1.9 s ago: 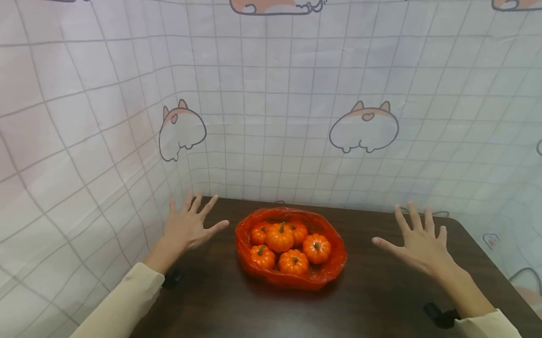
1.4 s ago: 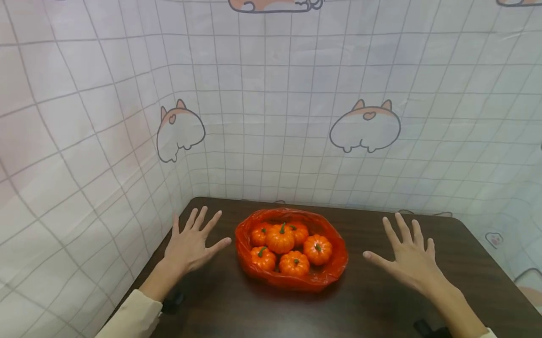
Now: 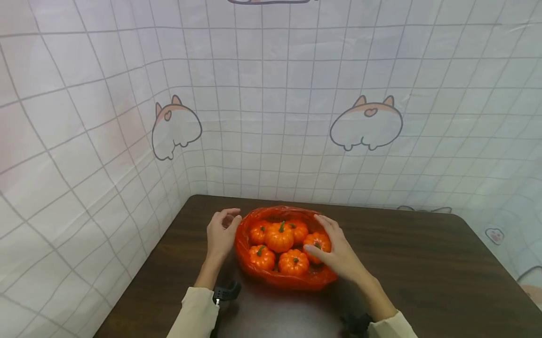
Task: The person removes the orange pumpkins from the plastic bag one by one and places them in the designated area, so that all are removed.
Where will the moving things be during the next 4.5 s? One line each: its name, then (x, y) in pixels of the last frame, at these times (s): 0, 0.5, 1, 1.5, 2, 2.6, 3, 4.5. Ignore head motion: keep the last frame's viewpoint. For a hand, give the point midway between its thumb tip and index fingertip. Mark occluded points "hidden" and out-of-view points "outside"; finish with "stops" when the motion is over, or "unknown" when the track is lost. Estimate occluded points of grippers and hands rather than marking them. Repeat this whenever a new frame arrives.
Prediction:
small orange pumpkin: (279, 238) (279, 238) (279, 238) (279, 238) (280, 238) (283, 237) (285, 236) (306, 221)
right hand: (308, 229) (293, 225) (285, 230) (283, 234) (285, 233) (285, 232) (286, 232) (308, 219)

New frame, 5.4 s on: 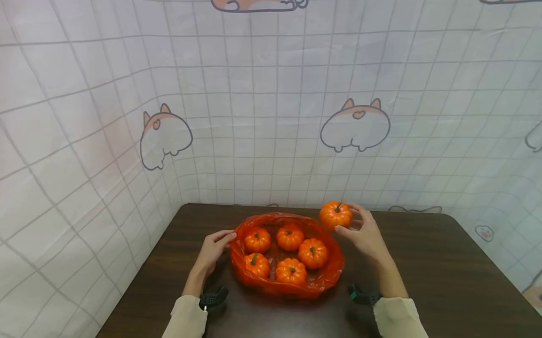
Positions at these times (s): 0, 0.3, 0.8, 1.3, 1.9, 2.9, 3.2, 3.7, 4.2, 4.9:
small orange pumpkin: (335, 216) (341, 218) (352, 227) (353, 233) (351, 233) stops
right hand: (337, 213) (343, 215) (352, 223) (352, 230) (351, 230) (350, 228) (350, 227) (357, 222) (333, 218) (315, 239)

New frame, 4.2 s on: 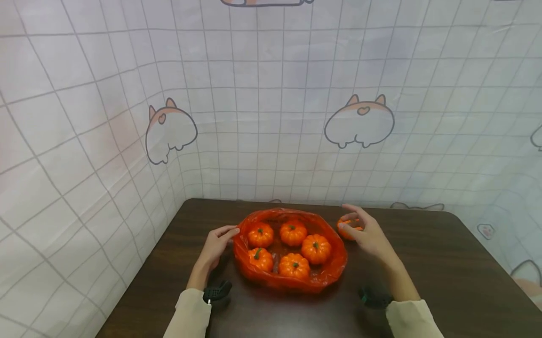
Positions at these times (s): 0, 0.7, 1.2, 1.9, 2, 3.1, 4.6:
small orange pumpkin: (316, 249) (316, 249) (316, 249) (311, 251) (311, 251) (313, 245) (334, 226)
right hand: (337, 213) (319, 233) (315, 240) (312, 244) (312, 244) (313, 238) (334, 222)

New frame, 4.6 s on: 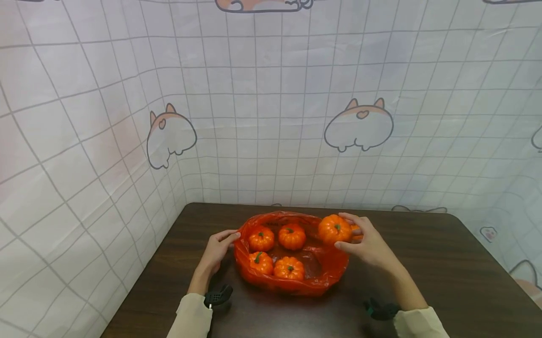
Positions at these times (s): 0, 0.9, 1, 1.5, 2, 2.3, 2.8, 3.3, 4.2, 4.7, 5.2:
small orange pumpkin: (335, 230) (379, 223) (381, 223) (385, 228) (385, 232) (382, 236) stops
right hand: (334, 226) (375, 219) (377, 219) (381, 224) (381, 228) (379, 231) (379, 232) (380, 230) (380, 229) (385, 222) (356, 213)

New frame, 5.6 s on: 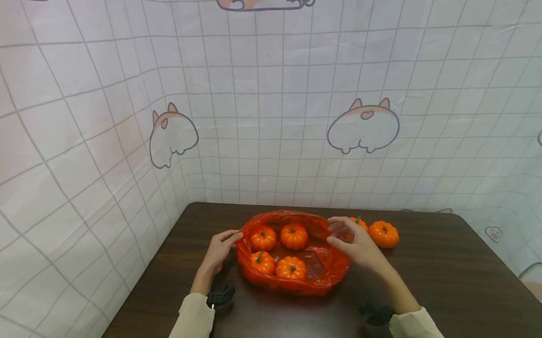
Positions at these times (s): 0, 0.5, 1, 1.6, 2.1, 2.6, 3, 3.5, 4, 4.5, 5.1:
small orange pumpkin: (291, 269) (291, 269) (291, 269) (291, 271) (293, 269) (302, 259) (311, 247) (325, 238) (346, 228) (373, 221) (400, 221)
right hand: (324, 228) (302, 246) (296, 259) (294, 265) (294, 263) (303, 251) (313, 240) (327, 232) (348, 222) (374, 215) (400, 214)

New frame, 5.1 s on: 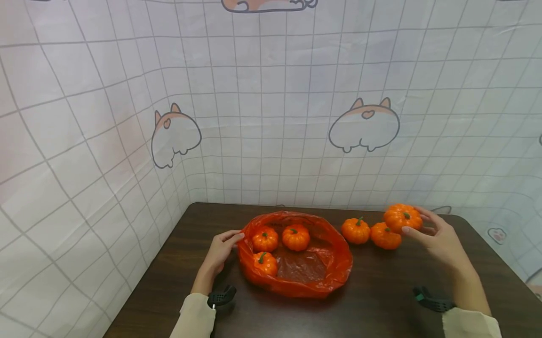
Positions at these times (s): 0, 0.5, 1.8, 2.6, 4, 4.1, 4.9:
small orange pumpkin: (402, 220) (415, 222) (417, 242) stops
right hand: (403, 213) (415, 216) (419, 234) (420, 235) (333, 230) (320, 237) (295, 234)

